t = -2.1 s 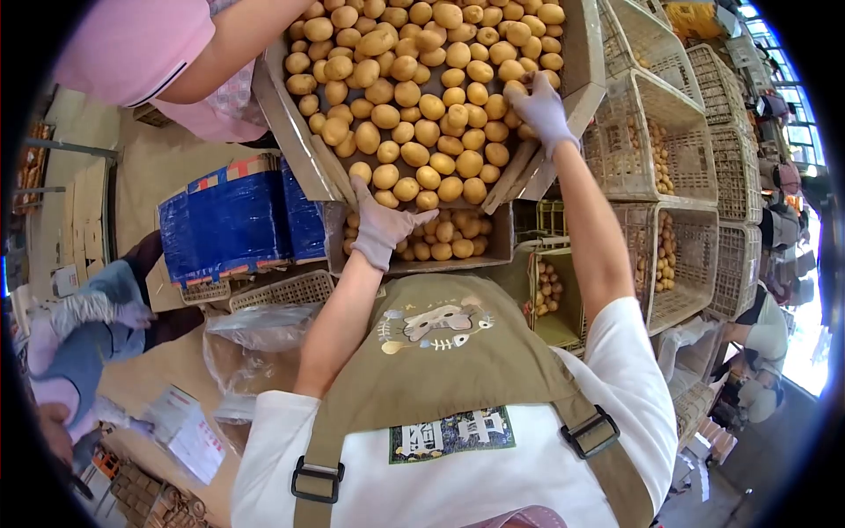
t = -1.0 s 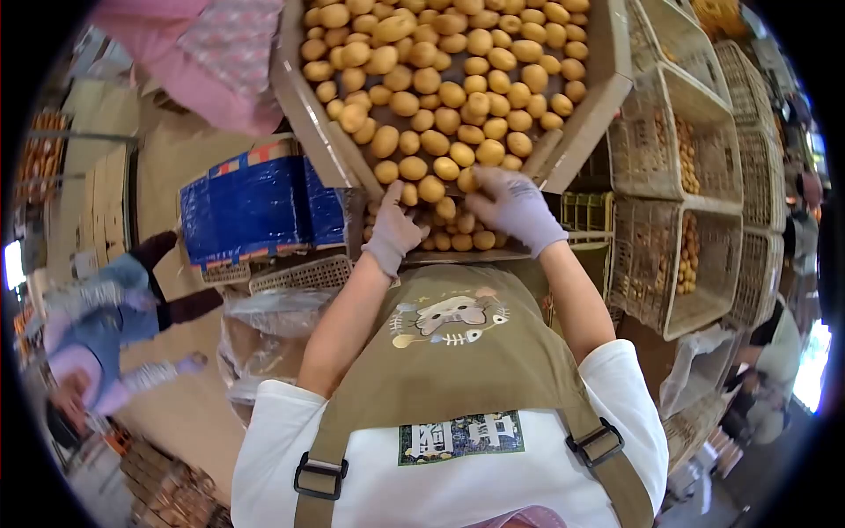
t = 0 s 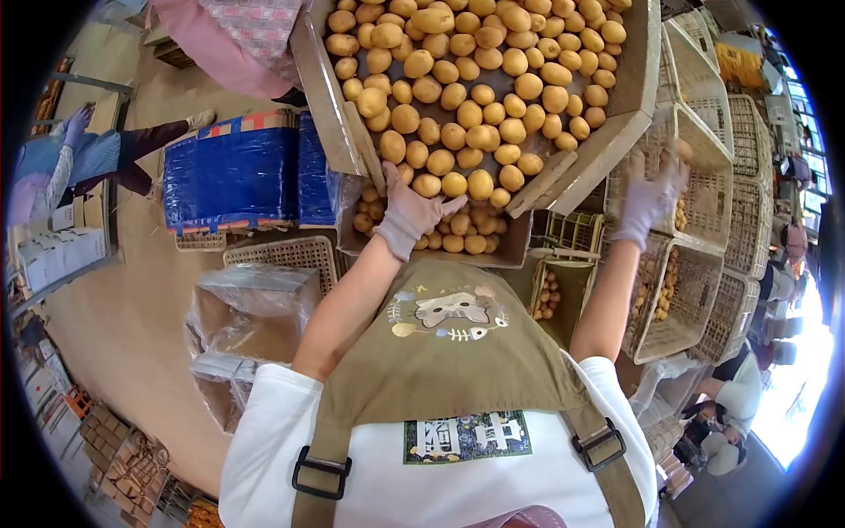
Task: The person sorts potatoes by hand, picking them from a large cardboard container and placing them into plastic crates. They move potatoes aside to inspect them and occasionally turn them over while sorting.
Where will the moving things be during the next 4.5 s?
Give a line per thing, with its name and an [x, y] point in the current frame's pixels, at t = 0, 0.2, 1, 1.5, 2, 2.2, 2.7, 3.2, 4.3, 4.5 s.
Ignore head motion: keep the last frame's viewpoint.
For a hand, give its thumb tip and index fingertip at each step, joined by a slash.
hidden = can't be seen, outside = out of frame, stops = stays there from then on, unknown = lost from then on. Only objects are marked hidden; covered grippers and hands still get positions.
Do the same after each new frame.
round yellow potato: [392, 147] [392, 147] [392, 147] [392, 147] [401, 157] [387, 159] [644, 235] hidden hidden hidden
left hand: [385, 156]/[436, 152] [392, 151]/[439, 148] [393, 153]/[435, 143] [415, 168]/[442, 147] [398, 163]/[434, 153] [398, 165]/[429, 156] [424, 169]/[444, 156] [404, 158]/[440, 162] [311, 331]/[305, 333] [288, 330]/[286, 334]
right hand: [622, 148]/[641, 130] [529, 124]/[525, 97] [481, 178]/[484, 155] [492, 179]/[495, 155] [398, 162]/[399, 143] [391, 159]/[395, 136] [638, 241]/[625, 211] [614, 231]/[628, 209] [422, 177]/[416, 140] [421, 177]/[416, 140]

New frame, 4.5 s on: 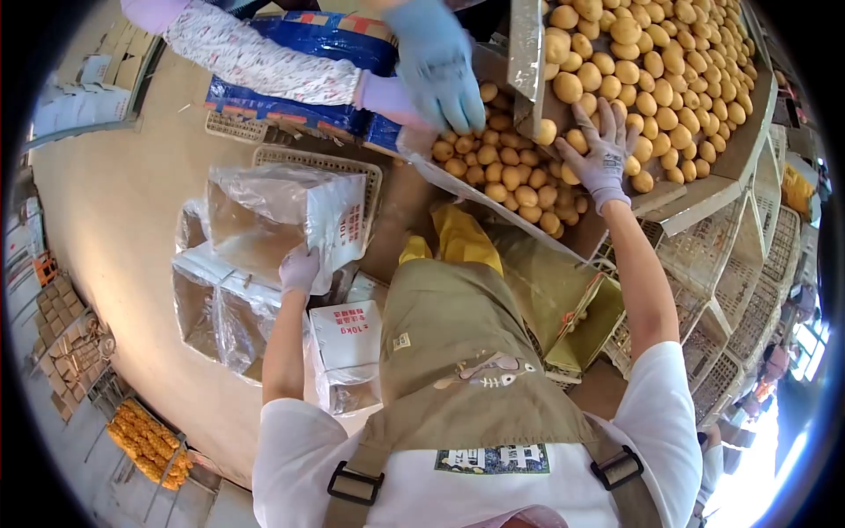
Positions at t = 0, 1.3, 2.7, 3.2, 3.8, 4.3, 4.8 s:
empty cardboard box with plastic liner: [284, 222] [533, 187] [548, 211] stops
large yellow potato: hidden hidden hidden hidden [673, 105] [709, 135] hidden
left hand: [316, 249]/[309, 253] [593, 265]/[593, 250] [561, 113]/[592, 128] [565, 117]/[591, 131] unknown
right hand: [561, 141]/[575, 105] [567, 142]/[580, 105] [664, 102]/[665, 92] [642, 170]/[643, 154] [663, 124]/[670, 114] [709, 155]/[714, 129] unknown

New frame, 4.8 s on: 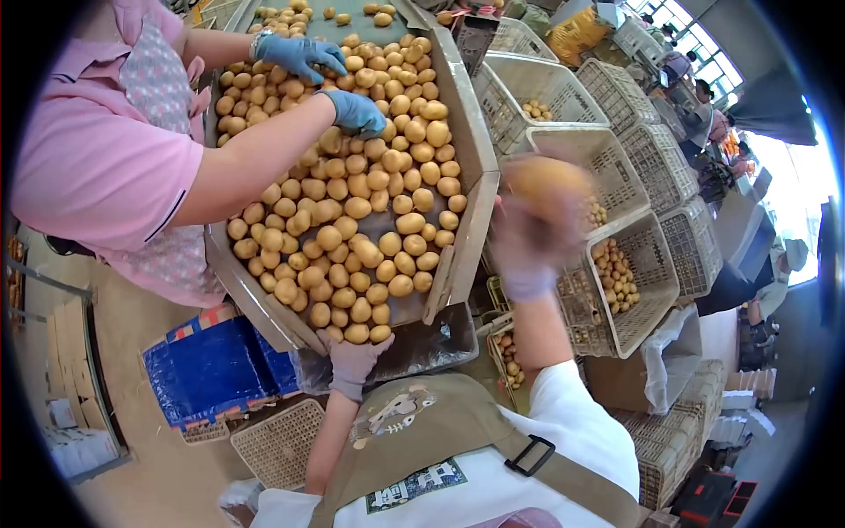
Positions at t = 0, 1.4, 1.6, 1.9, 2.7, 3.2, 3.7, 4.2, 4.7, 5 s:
oval yellow potato: hidden [397, 240] [397, 240] [397, 240] [397, 240] [397, 240] [401, 270] [676, 334] hidden hidden
left hand: [320, 326]/[354, 301] [338, 332]/[345, 324] [333, 329]/[346, 318] [312, 327]/[344, 307] [316, 323]/[347, 307] [316, 325]/[351, 306] [313, 323]/[351, 304] [326, 315]/[356, 301] [315, 342]/[343, 316] [311, 345]/[338, 314]
right hand: [490, 191]/[523, 151] [381, 308]/[375, 286] [388, 313]/[378, 291] [391, 315]/[382, 296] [389, 332]/[373, 303] [399, 247]/[396, 234] [412, 280]/[406, 251] [658, 308]/[656, 299] [377, 313]/[365, 298] [349, 329]/[344, 321]

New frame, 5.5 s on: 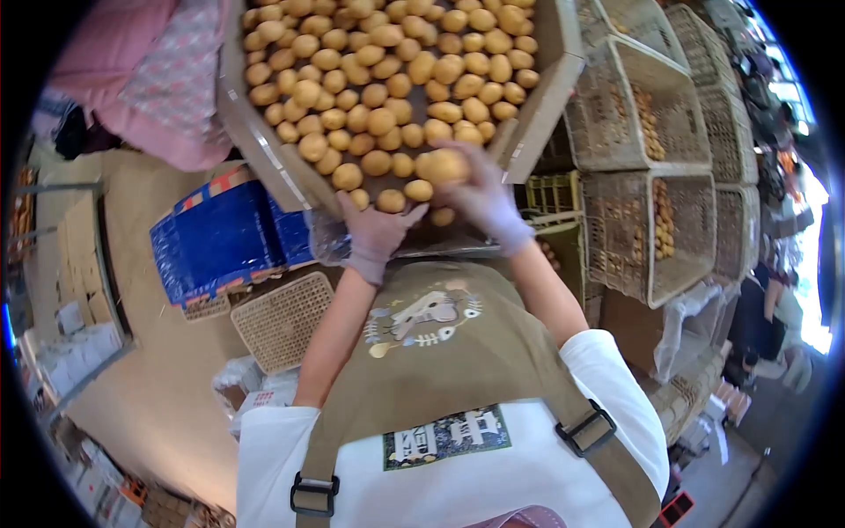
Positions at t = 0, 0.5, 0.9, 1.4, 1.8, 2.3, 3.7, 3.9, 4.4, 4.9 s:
yellow potato: hidden hidden hidden [465, 150] [468, 155] [568, 259] hidden hidden hidden hidden
small yellow potato: hidden hidden hidden hidden hidden hidden [419, 125] [413, 120] [651, 94] hidden
right hand: [450, 184]/[453, 147] [677, 218]/[683, 208] [453, 118]/[454, 83] [449, 128]/[441, 95] [451, 137]/[443, 108] [565, 262]/[581, 237] [420, 133]/[412, 111] [415, 132]/[409, 119] [583, 109]/[587, 84] [435, 150]/[431, 127]

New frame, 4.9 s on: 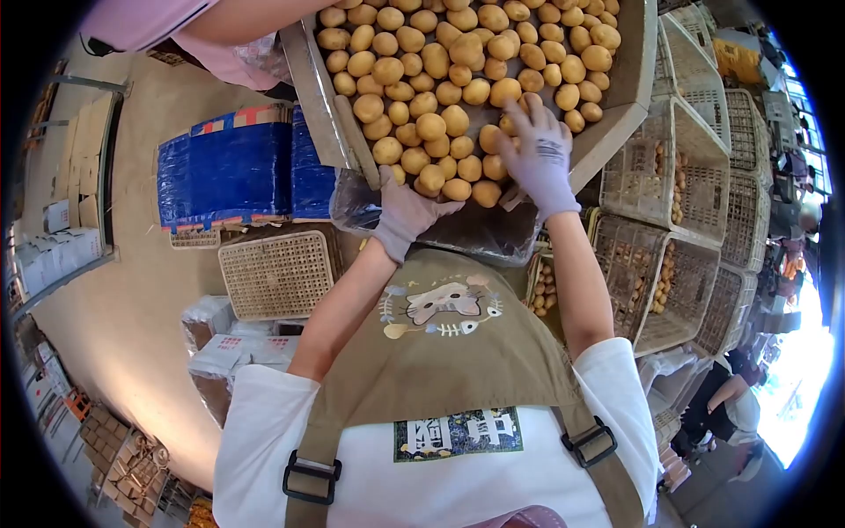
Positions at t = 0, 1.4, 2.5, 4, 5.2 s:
right hand: [491, 152]/[494, 128] [510, 230]/[519, 199] [447, 188]/[446, 141] [532, 90]/[554, 77] [516, 204]/[525, 174]

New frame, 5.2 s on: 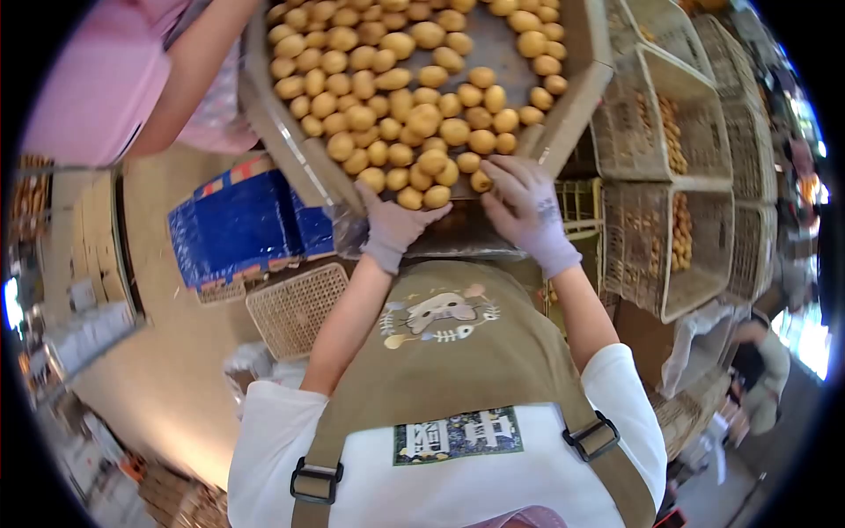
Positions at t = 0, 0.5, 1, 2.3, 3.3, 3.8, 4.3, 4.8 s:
large lumpy potato: [424, 120] [428, 114] [537, 121] hidden hidden hidden hidden hidden
yellow potato: hidden hidden hidden [474, 148] [730, 321] hidden hidden hidden
right hand: [492, 199]/[492, 167] [413, 137]/[421, 95] [573, 111]/[507, 104] [474, 153]/[474, 136] [718, 305]/[715, 292] [463, 198]/[457, 163] [413, 182]/[403, 148] [435, 208]/[413, 174]

